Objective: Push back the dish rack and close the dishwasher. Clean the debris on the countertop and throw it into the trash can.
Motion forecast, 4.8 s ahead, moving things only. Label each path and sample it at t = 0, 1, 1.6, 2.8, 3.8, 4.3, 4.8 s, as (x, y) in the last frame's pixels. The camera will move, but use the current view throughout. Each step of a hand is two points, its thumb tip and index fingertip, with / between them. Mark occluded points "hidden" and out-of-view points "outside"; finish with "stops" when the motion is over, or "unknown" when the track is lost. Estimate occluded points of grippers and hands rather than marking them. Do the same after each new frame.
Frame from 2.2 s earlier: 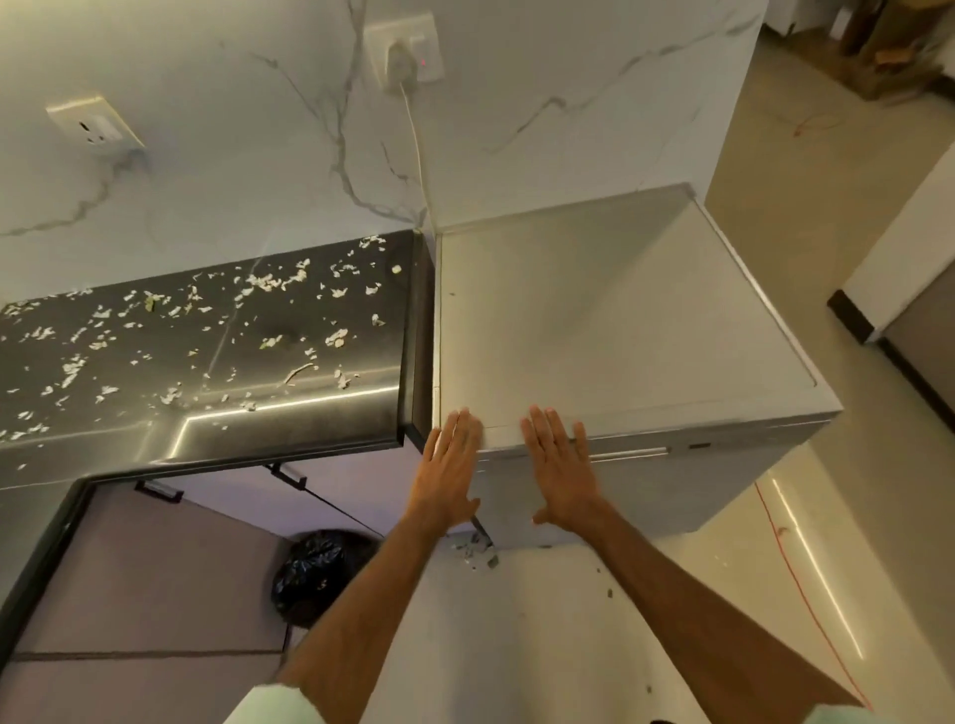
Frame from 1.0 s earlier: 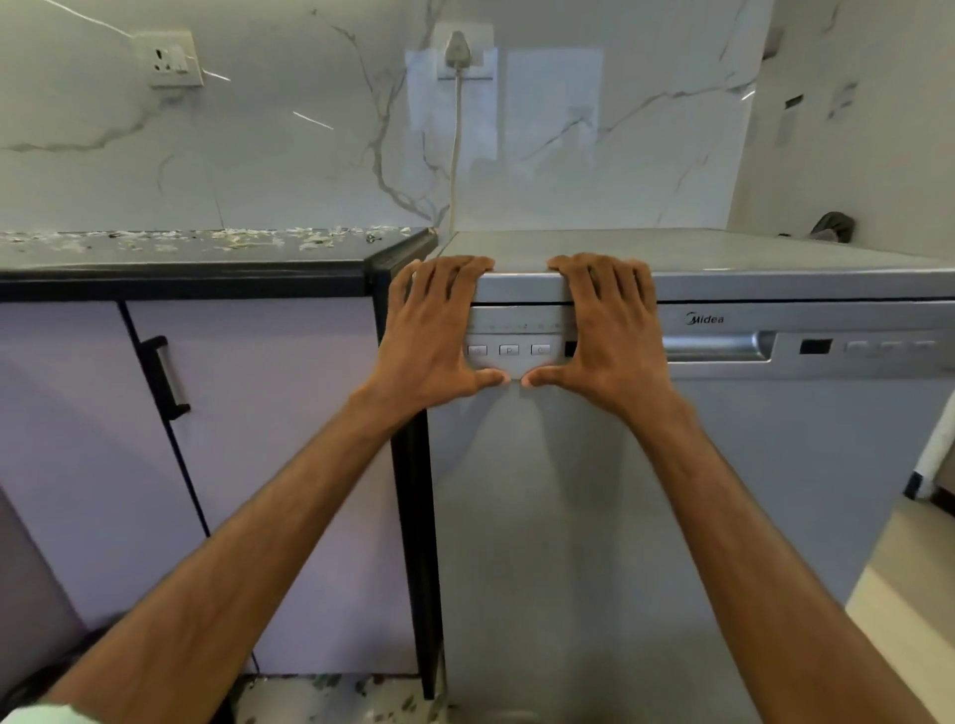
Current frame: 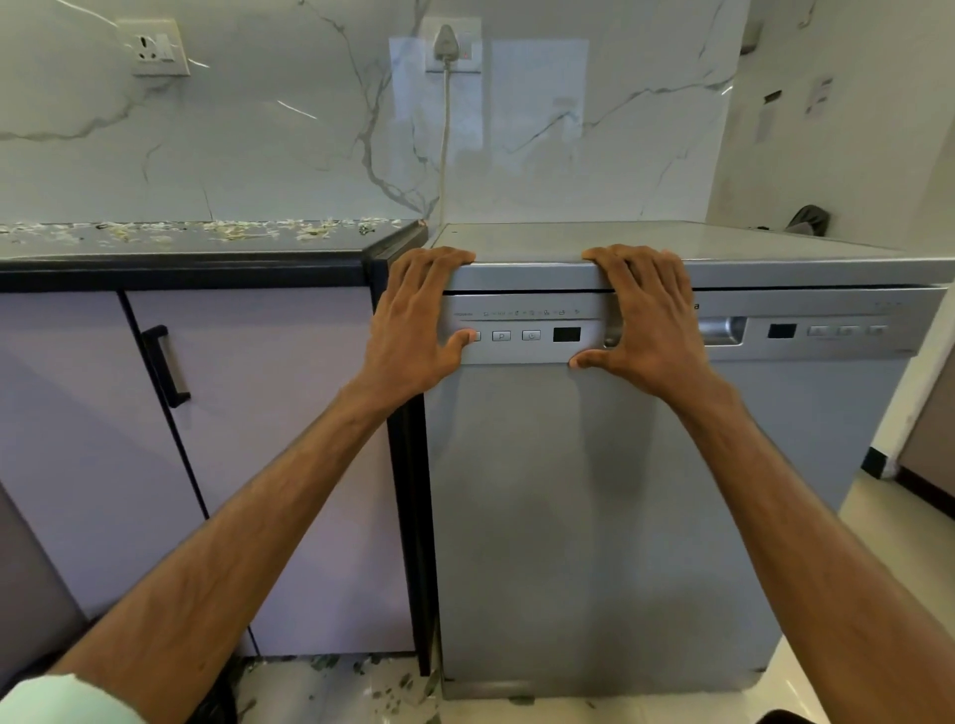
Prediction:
left hand: (480, 332)/(464, 258) (494, 357)/(461, 259) (497, 361)/(462, 258) (531, 353)/(454, 258) (505, 354)/(466, 238) (312, 27)/(320, 45) outside
right hand: (567, 363)/(596, 257) (565, 364)/(596, 255) (564, 363)/(597, 255) (551, 350)/(602, 256) (598, 340)/(609, 243) (524, 93)/(549, 81) (263, 29)/(319, 39)

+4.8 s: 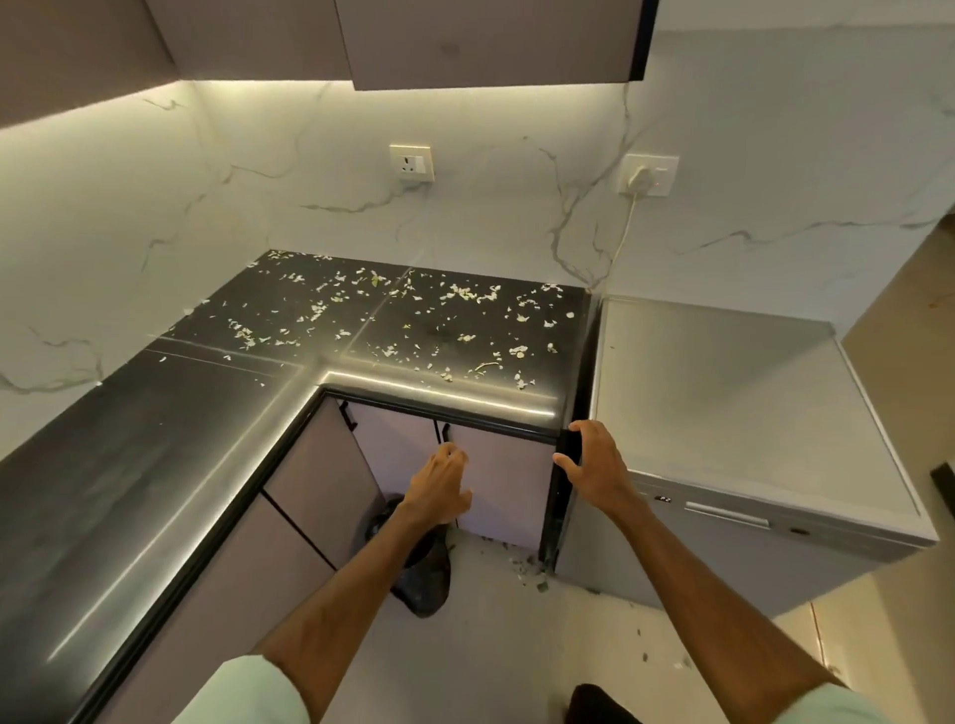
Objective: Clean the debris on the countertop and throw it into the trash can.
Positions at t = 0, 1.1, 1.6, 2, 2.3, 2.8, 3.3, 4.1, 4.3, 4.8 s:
handful of white vegetable scraps: (486, 367) (486, 367) (480, 371) (474, 360) (477, 363) (458, 358) stops
left hand: (469, 488)/(464, 459) (446, 391)/(406, 371) (482, 368)/(443, 354) (449, 361)/(440, 349) (427, 363)/(408, 351) (408, 346)/(371, 340) (449, 348)/(443, 333) (449, 330)/(438, 320) (453, 335)/(454, 322) (457, 329)/(462, 321)
right hand: (553, 460)/(569, 434) (453, 378)/(481, 355) (523, 348)/(555, 336) (474, 359)/(487, 339) (467, 372)/(501, 346) (441, 347)/(456, 326) (459, 333)/(458, 324) (462, 329)/(463, 325) stops

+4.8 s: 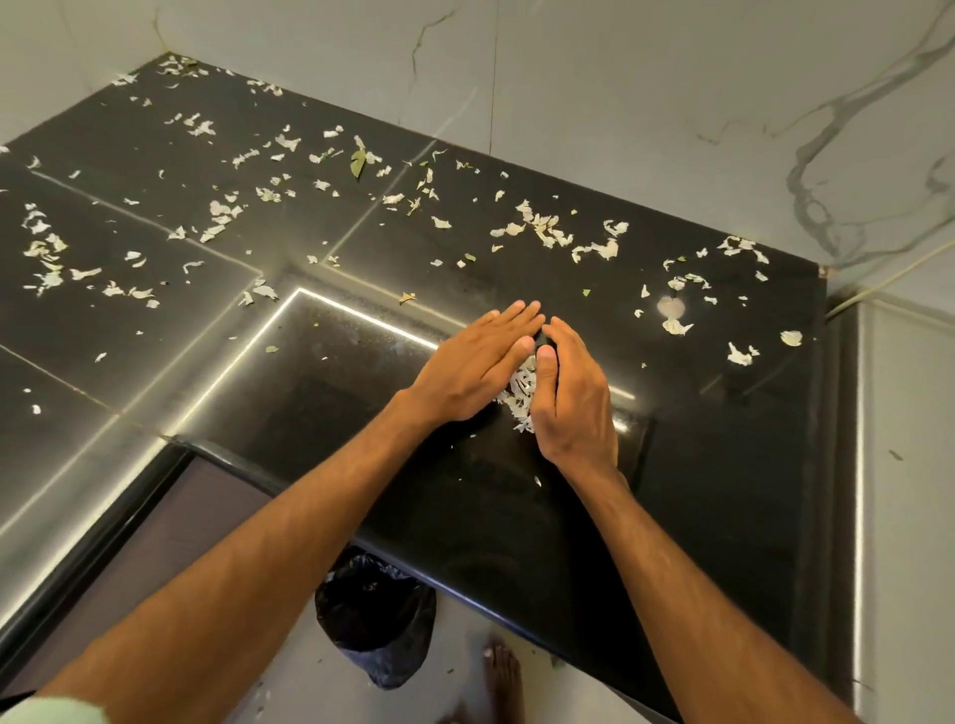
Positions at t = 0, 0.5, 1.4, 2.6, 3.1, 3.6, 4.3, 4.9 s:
handful of white vegetable scraps: (521, 393) (508, 400) (508, 381) (527, 387) (507, 395) (532, 424) (538, 406) (543, 403)
left hand: (525, 342)/(537, 313) (452, 350)/(454, 316) (430, 333)/(440, 316) (433, 334)/(443, 326) (431, 333)/(437, 323) (435, 335)/(439, 323) (434, 335)/(441, 327) (436, 337)/(442, 330)
right hand: (549, 347)/(543, 327) (538, 351)/(550, 325) (466, 379)/(548, 310) (500, 418)/(588, 343) (481, 379)/(479, 375) (474, 352)/(489, 317) (497, 434)/(586, 359) (523, 385)/(519, 376)

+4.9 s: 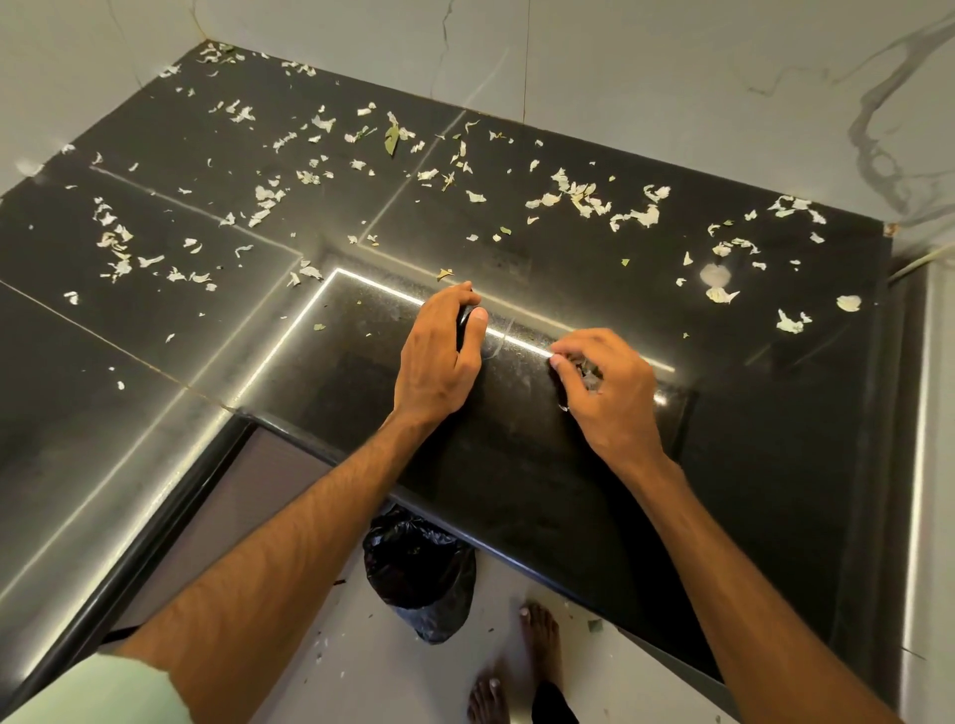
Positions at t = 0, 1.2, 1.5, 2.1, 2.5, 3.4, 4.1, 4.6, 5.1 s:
handful of white vegetable scraps: (582, 375) (578, 394) (574, 402) (593, 380) (548, 363) (488, 371) (490, 385) stops
left hand: (474, 312)/(480, 305) (477, 311)/(480, 307) (479, 309)/(481, 308) (520, 335)/(563, 319) (544, 335)/(576, 310) (476, 342)/(500, 313) (481, 350)/(513, 327) stops
right hand: (561, 357)/(557, 348) (610, 424)/(567, 383) (596, 419)/(580, 420) (594, 361)/(594, 338) (553, 372)/(539, 326) (594, 438)/(645, 382) (578, 357)/(587, 318) (590, 419)/(605, 359) (546, 426)/(543, 375)

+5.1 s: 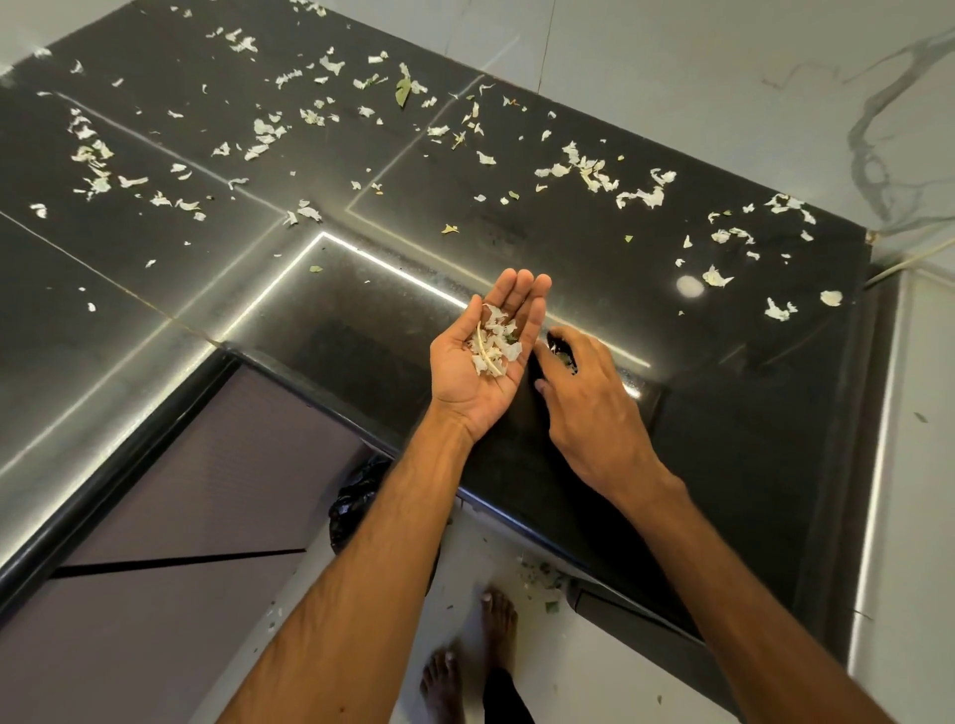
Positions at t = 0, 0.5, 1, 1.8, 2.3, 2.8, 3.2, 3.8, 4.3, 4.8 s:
right hand: (542, 386)/(543, 336) (549, 398)/(552, 394) (554, 390)/(557, 385) (526, 308)/(521, 293) (539, 303)/(517, 287) (574, 297)/(560, 285) (572, 399)/(582, 352) (576, 406)/(540, 374) (568, 390)/(558, 360) (556, 390)/(546, 390)

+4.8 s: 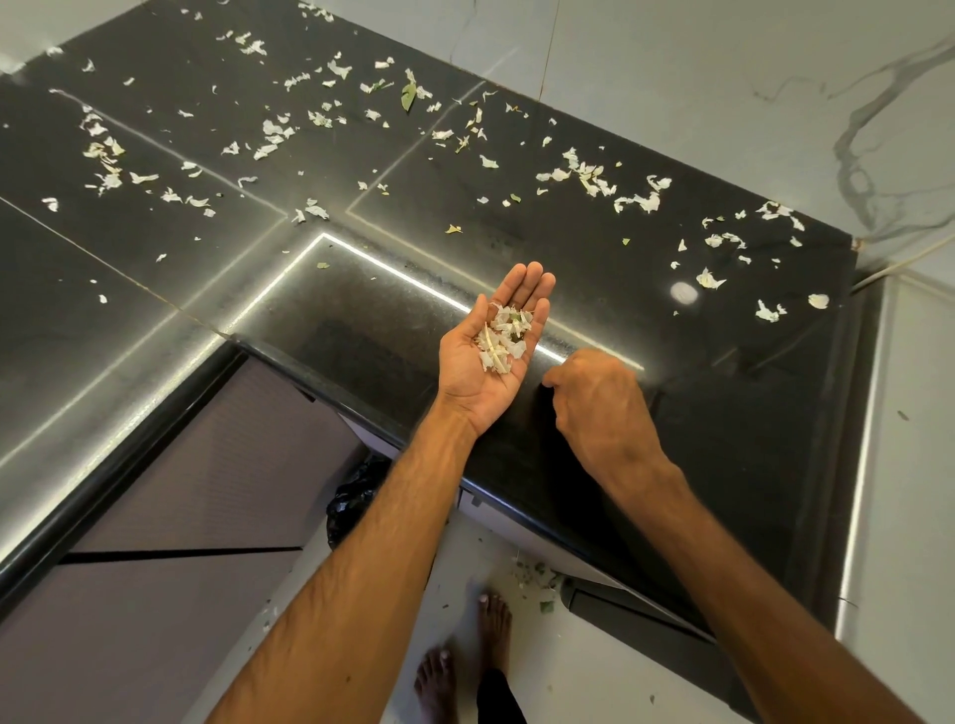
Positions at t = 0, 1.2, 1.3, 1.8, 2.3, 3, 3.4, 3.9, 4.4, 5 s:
handful of white vegetable scraps: (503, 339) (506, 338) (508, 339) (508, 338) (518, 326) (629, 294) (602, 275) (590, 264) (584, 265) (581, 265)
small cluster of white scraps: (743, 254) (743, 254) (743, 254) (743, 254) (743, 254) (758, 242) (724, 257) (716, 259) (716, 259) (716, 287)
left hand: (494, 301)/(527, 285) (486, 306)/(525, 287) (488, 305)/(525, 287) (489, 304)/(526, 284) (520, 299)/(549, 283) (638, 267)/(666, 253) (608, 249)/(637, 235) (594, 239)/(621, 225) (585, 239)/(613, 225) (588, 242)/(613, 227)
right hand: (556, 385)/(546, 385) (528, 295)/(522, 282) (527, 296)/(528, 280) (539, 289)/(531, 276) (678, 313)/(672, 285) (710, 282)/(772, 265) (765, 223)/(785, 203) (752, 219)/(755, 194) (740, 244)/(721, 227) (691, 239)/(686, 231)

